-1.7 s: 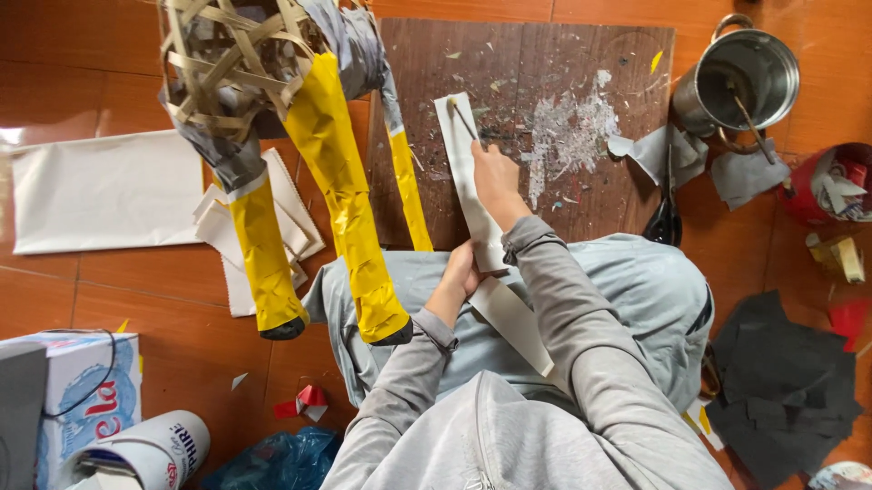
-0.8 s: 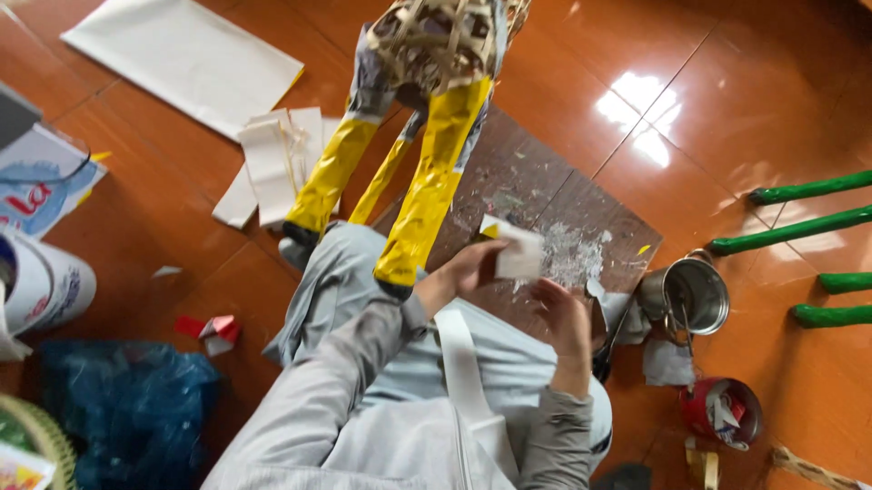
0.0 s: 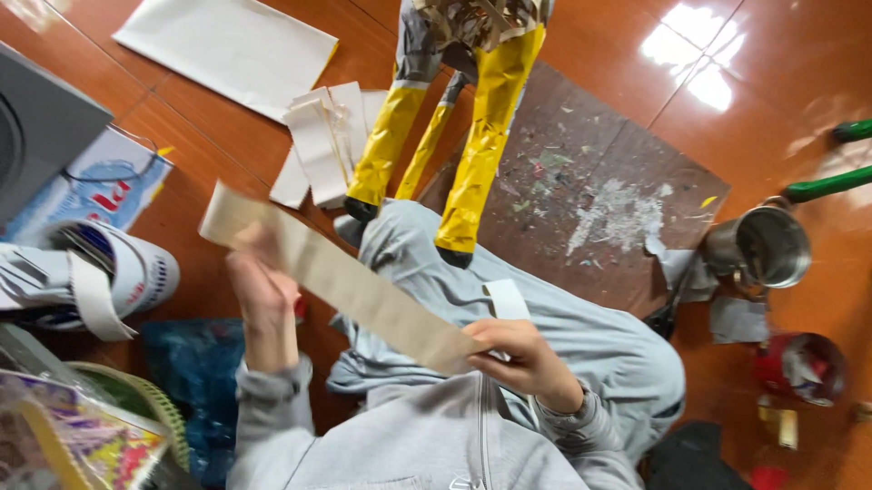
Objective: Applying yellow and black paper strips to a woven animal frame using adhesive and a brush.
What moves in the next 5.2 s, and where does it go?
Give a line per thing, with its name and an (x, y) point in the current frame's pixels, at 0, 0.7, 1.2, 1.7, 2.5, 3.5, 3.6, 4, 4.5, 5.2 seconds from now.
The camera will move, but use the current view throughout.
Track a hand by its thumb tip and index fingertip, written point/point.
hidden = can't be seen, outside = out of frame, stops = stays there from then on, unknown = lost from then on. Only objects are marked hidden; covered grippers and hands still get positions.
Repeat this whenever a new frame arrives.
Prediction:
woven bamboo animal frame with yellow legs: (461, 61) (461, 61) (461, 61) (461, 61) (461, 61) (533, 50) (536, 43) (535, 42) (537, 71) (528, 76)
yellow paper strip with white back: (347, 283) (472, 126) (493, 106) (512, 100) (513, 107) (483, 55) (485, 56) (485, 58) (484, 64) (478, 68)
left hand: (254, 225)/(266, 216) (391, 111)/(390, 109) (398, 93)/(399, 100) (495, 117)/(491, 85) (477, 108)/(483, 88) (462, 39)/(464, 38) (464, 43)/(464, 45) (462, 37)/(461, 46) (464, 31)/(465, 48) (459, 34)/(468, 33)
right hand: (468, 360)/(467, 353) (542, 106)/(529, 99) (576, 97)/(563, 102) (564, 92)/(548, 82) (574, 94)/(561, 92) (530, 71)/(524, 62) (532, 73)/(524, 65) (531, 62)/(529, 55) (506, 114)/(518, 80) (502, 118)/(513, 71)

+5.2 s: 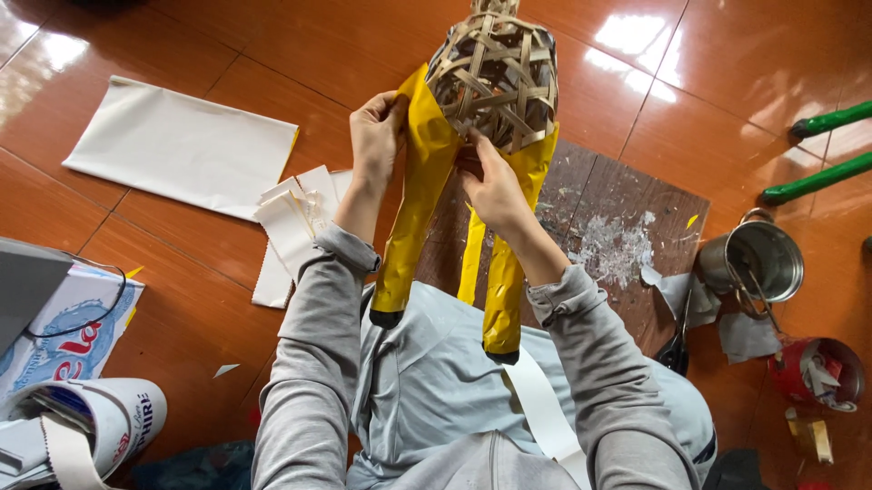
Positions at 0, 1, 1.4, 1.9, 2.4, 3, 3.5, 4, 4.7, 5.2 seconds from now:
woven bamboo animal frame with yellow legs: (480, 122) (482, 127) (486, 121) (485, 136) (481, 171) (463, 207) stops
yellow paper strip with white back: (428, 122) (430, 131) (429, 123) (427, 127) (398, 148) (384, 121) stops
yellow paper strip with white back: (548, 415) (548, 415) (548, 415) (548, 415) (548, 415) (548, 415) (532, 402) (525, 387) (567, 414) (579, 378)
left hand: (403, 94)/(412, 91) (419, 72)/(424, 96) (381, 78)/(406, 76) (386, 194)/(381, 169) (390, 308)/(378, 262) (467, 382)/(481, 389) (531, 393)/(513, 401) (528, 387)/(508, 400) (556, 410)/(558, 407) (514, 337)/(523, 344)
right hand: (462, 173)/(464, 126) (454, 170)/(456, 125) (454, 165)/(457, 123) (520, 245)/(526, 199) (473, 343)/(503, 271) (602, 375)/(602, 354) (554, 407)/(560, 380) (539, 397)/(545, 384) (567, 379)/(561, 359) (635, 406)/(626, 360)

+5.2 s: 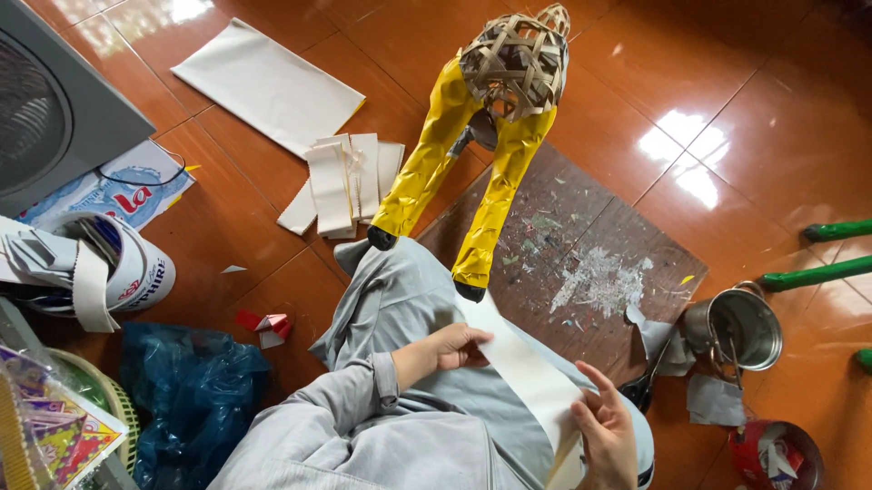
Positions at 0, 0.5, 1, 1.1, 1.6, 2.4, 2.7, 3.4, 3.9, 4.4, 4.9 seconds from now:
yellow paper strip with white back: (534, 377) (582, 349) (622, 325) (629, 323) (661, 308) (686, 257) (677, 223) (585, 314) (538, 355) stops
left hand: (490, 329)/(496, 341) (499, 330)/(497, 330) (523, 337)/(531, 340) (523, 338)/(536, 340) (543, 324)/(552, 326) (532, 307)/(557, 310) (529, 266)/(550, 268) (504, 298)/(510, 285) (541, 341)/(547, 329) (538, 348)/(545, 346) (548, 345)/(555, 337)
right hand: (574, 405)/(581, 367) (641, 349)/(665, 317) (701, 281)/(713, 260) (729, 277)/(762, 235) (756, 281)/(773, 221) (737, 285)/(745, 250) (764, 267)/(785, 242) (639, 266)/(650, 255) (543, 331)/(545, 323) (548, 341)/(549, 338) (559, 334)/(551, 339)

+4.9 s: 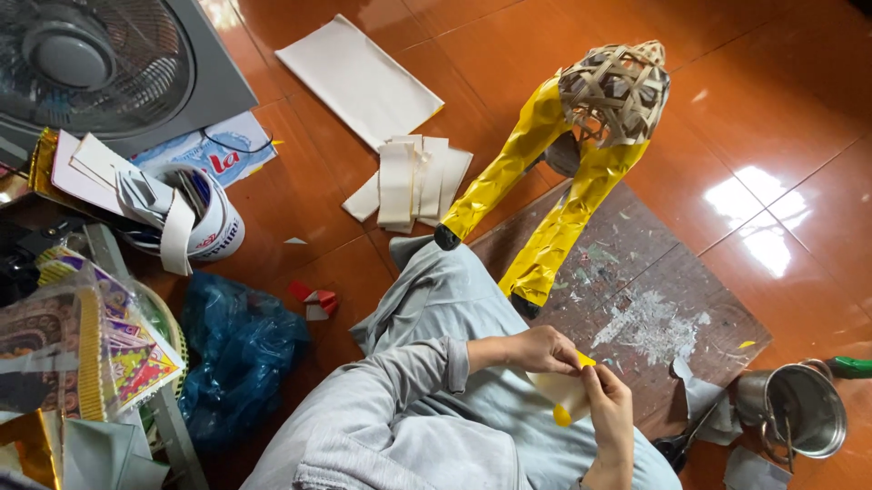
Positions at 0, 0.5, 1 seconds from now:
left hand: (574, 376)/(582, 370) (560, 387)/(547, 379) (562, 381)/(551, 378)

